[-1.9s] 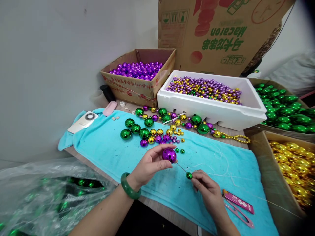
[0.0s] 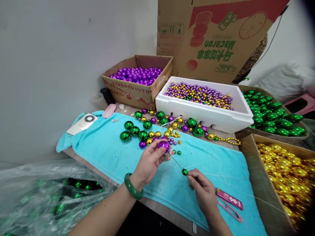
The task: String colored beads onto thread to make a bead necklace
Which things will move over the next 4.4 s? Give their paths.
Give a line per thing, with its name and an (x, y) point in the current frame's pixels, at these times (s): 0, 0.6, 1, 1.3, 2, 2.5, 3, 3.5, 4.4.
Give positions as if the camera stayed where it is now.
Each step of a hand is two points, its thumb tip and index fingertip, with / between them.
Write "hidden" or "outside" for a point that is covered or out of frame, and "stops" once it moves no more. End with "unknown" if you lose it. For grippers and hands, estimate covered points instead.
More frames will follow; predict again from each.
long needle with thread: (177, 163) (176, 166) (178, 166) (182, 171) (179, 169) (175, 165) (176, 164) (180, 165) (179, 168)
large purple bead: (163, 146) (162, 151) (166, 153) (172, 164) (168, 159) (159, 149) (158, 146) (160, 149) (167, 159)
left hand: (166, 147)/(167, 142) (165, 151)/(166, 142) (170, 158)/(170, 144) (178, 175)/(176, 153) (173, 164)/(170, 149) (164, 149)/(161, 143) (159, 146)/(159, 140) (163, 152)/(162, 142) (171, 168)/(170, 149)

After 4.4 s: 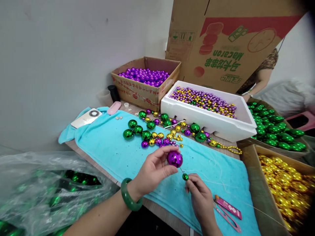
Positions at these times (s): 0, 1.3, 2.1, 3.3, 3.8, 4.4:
long needle with thread: (182, 170) (197, 152) (185, 156) (181, 156) (181, 151) (175, 154)
small green bead: (185, 177) (203, 174) (196, 175) (190, 171) (193, 170) (190, 173)
large purple bead: (175, 159) (201, 165) (191, 165) (186, 162) (188, 162) (183, 165)
small gold bead: hidden hidden (175, 138) (182, 154) (182, 154) (176, 157)
large green bead: (138, 130) (138, 130) (138, 130) (146, 133) (160, 137) (156, 138)
left hand: (178, 168)/(178, 149) (184, 145)/(185, 147) (175, 138)/(176, 135) (153, 135)/(148, 130) (160, 135)/(163, 130) (156, 136)/(158, 132)
right hand: (187, 180)/(185, 180) (206, 178)/(204, 180) (202, 181)/(200, 181) (194, 174)/(192, 176) (197, 174)/(195, 176) (195, 176)/(193, 180)

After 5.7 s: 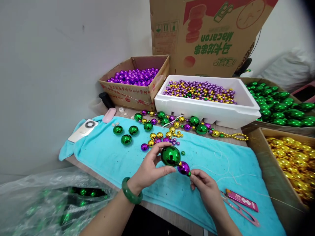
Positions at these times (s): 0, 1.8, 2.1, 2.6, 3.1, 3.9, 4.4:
long needle with thread: hidden (133, 189) (130, 203) (202, 153) (190, 159) (181, 162) (185, 157)
small green bead: (190, 174) (198, 180) stops
large purple bead: (184, 168) (190, 173) stops
small gold bead: (180, 163) (185, 168) stops
large green bead: (171, 157) (173, 166) (175, 164) stops
small light purple bead: hidden hidden hidden hidden (174, 135) (164, 138) (193, 171)
left hand: (175, 170)/(171, 146) (173, 171)/(175, 159) (167, 164)/(172, 154) (181, 143)/(181, 146) (172, 134)/(176, 133) (164, 138)/(163, 136) (168, 128)/(168, 127)
right hand: (189, 174)/(189, 175) (123, 189)/(116, 192) (128, 208)/(123, 209) (205, 184)/(201, 177) (203, 185)/(199, 182) (195, 183)/(192, 181) (195, 175)/(193, 175)

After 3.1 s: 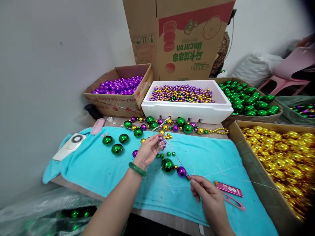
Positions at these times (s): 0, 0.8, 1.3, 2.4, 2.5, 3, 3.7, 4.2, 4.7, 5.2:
long needle with thread: (178, 159) (171, 163) (173, 157) (168, 158) (167, 158) (173, 164) (180, 149) (168, 157) (166, 162) (172, 150)
small light purple bead: (161, 138) (152, 143) (181, 169) (180, 172) (180, 172) (180, 171) (190, 170) (183, 172) stops
large gold bead: hidden hidden hidden (150, 138) (149, 139) (166, 157) (185, 161) (175, 164) (171, 168) (178, 165)
small green bead: hidden hidden hidden hidden hidden hidden hidden (154, 139) (160, 153) (175, 158)
left hand: (159, 137)/(163, 136) (151, 142)/(151, 140) (156, 132)/(157, 131) (146, 136)/(151, 137) (146, 137)/(150, 137) (167, 164)/(166, 151) (179, 150)/(179, 149) (152, 137)/(155, 136) (162, 155)/(160, 140) (141, 152)/(140, 147)
right hand: (191, 181)/(188, 179) (184, 181)/(182, 180) (183, 173)/(182, 173) (184, 176)/(182, 176) (183, 177)/(182, 176) (181, 174)/(180, 175) (192, 176)/(191, 176) (186, 178)/(185, 178) (180, 178)/(180, 180) (182, 175)/(182, 175)

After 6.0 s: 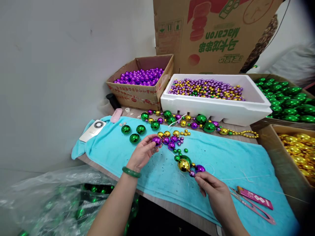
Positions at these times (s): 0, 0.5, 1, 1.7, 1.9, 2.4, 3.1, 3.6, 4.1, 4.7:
long needle with thread: (174, 155) (174, 156) (175, 158) (175, 158) (177, 159) (177, 159) (175, 161) (170, 159) (163, 162) (176, 151)
small light purple bead: (192, 173) (193, 174) (193, 173) (192, 174) (193, 174) (192, 174) (193, 175) (193, 177) (176, 183) (175, 185)
large gold bead: (184, 165) (184, 166) (185, 167) (185, 168) (187, 168) (186, 169) (186, 169) (187, 170) (172, 174) (175, 177)
small green bead: (177, 159) (177, 159) (179, 161) (180, 163) (181, 163) (181, 163) (181, 165) (181, 167) hidden hidden
large purple bead: (157, 141) (157, 143) (165, 150) (167, 151) (168, 152) (169, 152) (167, 154) (175, 162) (169, 168) (175, 166)
left hand: (157, 142)/(157, 136) (160, 148)/(157, 135) (169, 157)/(165, 143) (171, 161)/(167, 145) (170, 157)/(170, 145) (172, 158)/(172, 145) (170, 158)/(169, 148) (172, 165)/(176, 155) (162, 147)/(166, 150) (166, 117)/(174, 121)
right hand: (195, 177)/(194, 178) (196, 178)/(196, 180) (196, 176)/(196, 178) (194, 176)/(193, 178) (194, 176)/(193, 178) (193, 176)/(192, 177) (194, 183)/(193, 184) (194, 188)/(193, 182) (184, 182)/(184, 177) (180, 163)/(179, 165)

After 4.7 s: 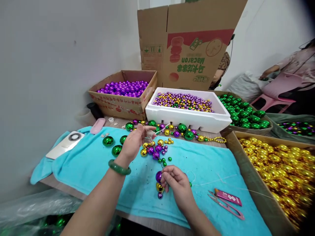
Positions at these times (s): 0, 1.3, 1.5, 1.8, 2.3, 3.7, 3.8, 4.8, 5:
long needle with thread: (159, 161) (170, 162) (169, 163) (168, 164) (166, 172) (158, 172) (158, 171) (164, 174) (166, 174)
large purple bead: (160, 177) (173, 193) stops
small gold bead: hidden (154, 140) (151, 143) (149, 143) (162, 164) (171, 186) (171, 186) (174, 184) (174, 184)
large green bead: (117, 151) (117, 151) (117, 151) (117, 151) (117, 151) (133, 153) (133, 152) (149, 161) (150, 163)
left hand: (149, 129)/(157, 132) (151, 140)/(156, 137) (149, 141)/(154, 138) (148, 143)/(152, 139) (147, 151)/(152, 151) (131, 148)/(132, 142) (131, 148)/(132, 142) (153, 167)/(147, 150) (156, 171)/(148, 152)
right hand: (163, 174)/(162, 176) (184, 183)/(182, 184) (183, 184)/(181, 184) (182, 185)/(181, 187) (176, 186)/(175, 188) (173, 189)/(173, 192) (173, 189)/(173, 192) (177, 187)/(176, 190) (177, 187)/(176, 189)

